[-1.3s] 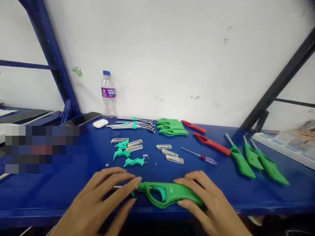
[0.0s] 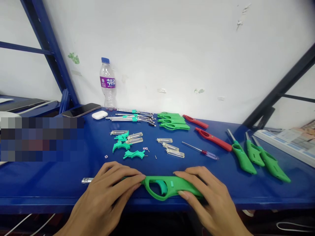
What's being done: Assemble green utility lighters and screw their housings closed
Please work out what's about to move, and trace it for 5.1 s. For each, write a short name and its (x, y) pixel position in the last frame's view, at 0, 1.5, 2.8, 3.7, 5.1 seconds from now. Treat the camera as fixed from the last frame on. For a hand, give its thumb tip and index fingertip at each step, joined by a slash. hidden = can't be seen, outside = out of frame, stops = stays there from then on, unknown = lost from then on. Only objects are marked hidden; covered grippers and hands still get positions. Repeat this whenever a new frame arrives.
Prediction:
left hand: (134, 179)/(147, 178) (158, 185)/(168, 185) (131, 178)/(141, 166) (137, 178)/(150, 177) (136, 177)/(150, 180)
right hand: (182, 188)/(176, 175) (179, 176)/(173, 189) (189, 190)/(185, 177) (175, 189)/(171, 171) (174, 175)/(192, 193)

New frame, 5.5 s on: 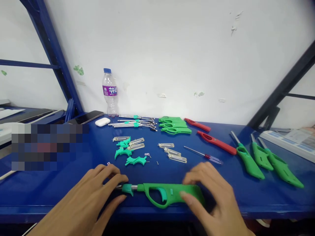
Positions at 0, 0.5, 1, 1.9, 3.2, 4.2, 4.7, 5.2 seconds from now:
green utility lighter: (158, 194) (161, 199) (162, 200) (151, 188) (148, 192) (143, 190) stops
screwdriver with red and clear handle: (205, 155) (205, 155) (205, 155) (205, 155) (205, 155) (194, 145) (164, 161) (161, 159)
left hand: (121, 198)/(128, 180) (140, 192)/(148, 186) (130, 191)/(148, 187) (138, 194)/(152, 181) (149, 194)/(157, 187) (151, 193)/(156, 183) (149, 193)/(155, 183) (148, 194)/(154, 182)
right hand: (179, 185)/(186, 189) (172, 220)/(169, 190) (172, 220)/(165, 193) (179, 190)/(169, 176) (175, 194)/(167, 183) (194, 149)/(188, 147) (157, 161)/(165, 165) (162, 164)/(167, 167)

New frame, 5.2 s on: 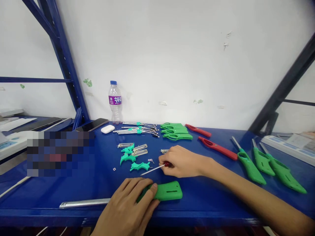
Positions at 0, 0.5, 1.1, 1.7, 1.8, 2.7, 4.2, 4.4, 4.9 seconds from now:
green utility lighter: (148, 193) (148, 193) (148, 193) (148, 192) (148, 192) (147, 190) (144, 186) stops
screwdriver with red and clear handle: (164, 165) (177, 167) (174, 149) (191, 160) (191, 160) (190, 148) (186, 161) stops
small screw: (161, 168) (161, 168) (161, 168) (189, 178) (188, 178) (173, 156) (169, 172) stops
left hand: (153, 197)/(158, 187) (152, 197)/(158, 186) (152, 197)/(159, 185) (151, 197)/(158, 184) (152, 196)/(159, 184) (147, 194)/(160, 182) (141, 189)/(158, 179) stops
right hand: (166, 169)/(170, 172) (180, 175)/(188, 183) (166, 155)/(184, 159) (190, 184)/(188, 179) (187, 182)/(189, 178) (175, 156)/(172, 157) (169, 175)/(169, 174) (169, 173)/(169, 173) (167, 177)/(170, 176)

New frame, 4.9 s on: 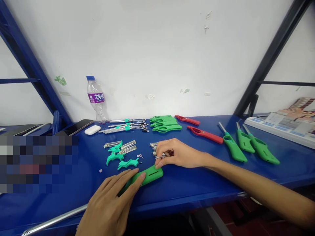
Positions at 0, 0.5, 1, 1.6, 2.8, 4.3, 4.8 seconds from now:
screwdriver with red and clear handle: (170, 154) (171, 154) (165, 143) (168, 131) (161, 144) (166, 150) (168, 147)
left hand: (127, 188)/(145, 174) (125, 188)/(146, 173) (126, 187)/(145, 173) (124, 189)/(145, 173) (123, 189)/(145, 174) (119, 193)/(147, 178) (119, 193)/(147, 178)
right hand: (155, 171)/(158, 169) (156, 169)/(155, 170) (160, 144)/(161, 143) (162, 137)/(162, 145) (154, 155)/(158, 153) (169, 139)/(164, 134) (168, 139)/(166, 134)

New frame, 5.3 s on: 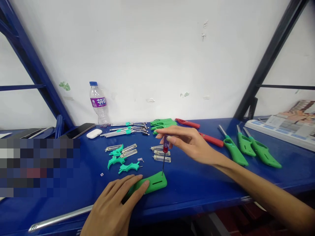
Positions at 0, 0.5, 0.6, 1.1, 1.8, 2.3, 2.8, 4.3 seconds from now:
screwdriver with red and clear handle: (165, 149) (166, 152) (166, 151) (164, 156) (165, 150) (163, 151) (166, 155) (169, 154)
left hand: (121, 196)/(149, 181) (128, 195)/(149, 181) (128, 194)/(148, 181) (130, 194)/(148, 181) (130, 195)/(148, 182) (131, 195)/(149, 183) stops
right hand: (167, 139)/(155, 132) (163, 147)/(158, 139) (163, 150)/(159, 142) (161, 150)/(156, 141) (159, 151)/(155, 143) (163, 143)/(149, 133) (165, 149)/(157, 149) (166, 145)/(161, 146)

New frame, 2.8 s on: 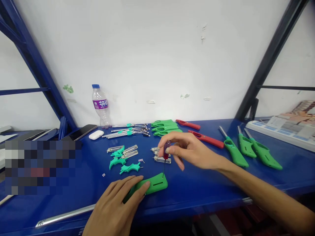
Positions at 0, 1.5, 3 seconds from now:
right hand: (164, 150)/(157, 150) (165, 146)/(161, 147) (164, 153)/(165, 155)

